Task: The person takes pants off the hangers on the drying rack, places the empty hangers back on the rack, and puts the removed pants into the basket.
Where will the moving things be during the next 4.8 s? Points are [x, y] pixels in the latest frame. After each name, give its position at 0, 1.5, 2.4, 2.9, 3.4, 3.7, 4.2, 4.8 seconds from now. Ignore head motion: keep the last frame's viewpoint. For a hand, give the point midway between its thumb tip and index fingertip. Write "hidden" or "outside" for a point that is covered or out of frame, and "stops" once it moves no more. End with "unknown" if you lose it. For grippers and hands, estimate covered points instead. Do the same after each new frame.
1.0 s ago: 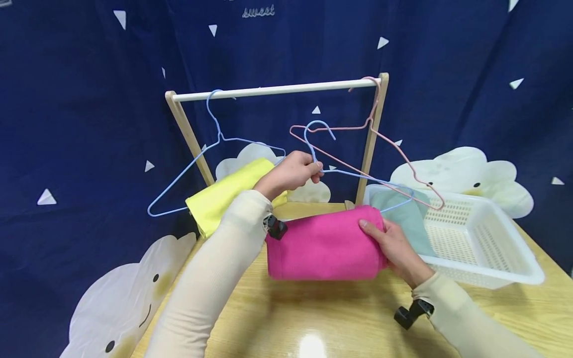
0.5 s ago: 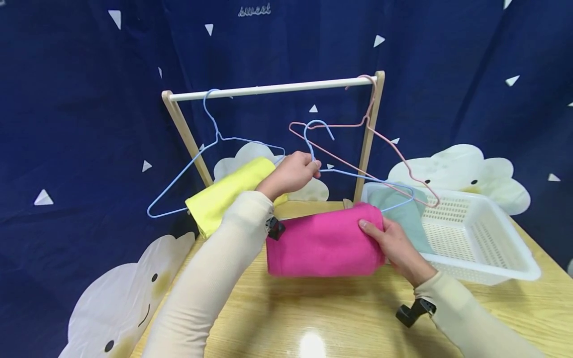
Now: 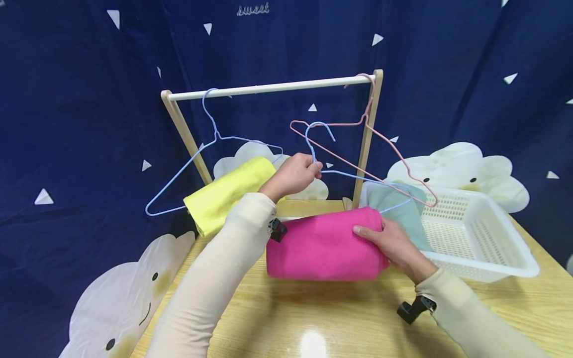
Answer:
left hand: [322, 172] [319, 176] [320, 179] [320, 178] [321, 179] [322, 183] [322, 185] [324, 186]
right hand: [358, 227] [363, 224] [364, 222] [364, 219] [363, 218] [363, 219] [368, 220] [369, 220]

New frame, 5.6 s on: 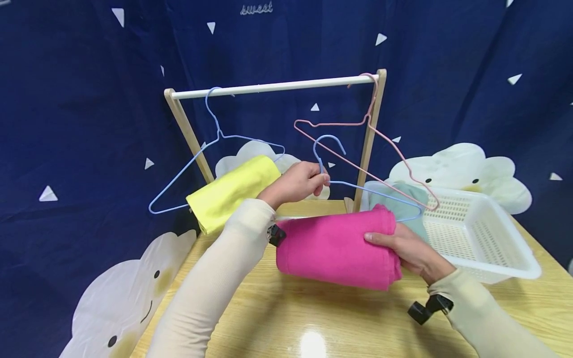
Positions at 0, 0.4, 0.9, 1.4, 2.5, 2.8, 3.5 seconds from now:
magenta folded pants: [338, 248] [335, 243] [332, 245] [335, 245] [338, 239] stops
light blue wire hanger: [331, 187] [329, 187] [329, 190] [328, 190] [325, 183] [325, 183] [320, 177]
left hand: [327, 184] [325, 185] [326, 188] [324, 189] [322, 182] [322, 180] [318, 176]

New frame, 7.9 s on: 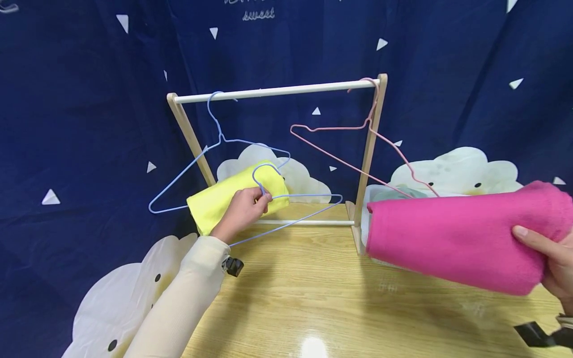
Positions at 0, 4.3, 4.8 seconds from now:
light blue wire hanger: [272, 206] [270, 225] [269, 228]
left hand: [271, 202] [268, 223] [266, 226]

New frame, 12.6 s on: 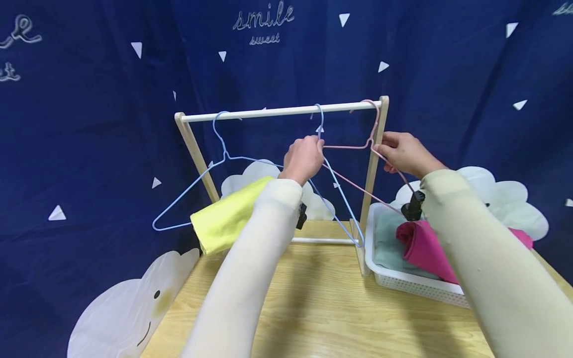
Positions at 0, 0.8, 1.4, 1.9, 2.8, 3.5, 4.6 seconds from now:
yellow folded pants: [226, 216] [226, 216] [226, 216] [226, 216] [226, 216] [252, 211] [251, 209]
left hand: [323, 146] [316, 144] [285, 165] [256, 184] [223, 165] [229, 161] [233, 158]

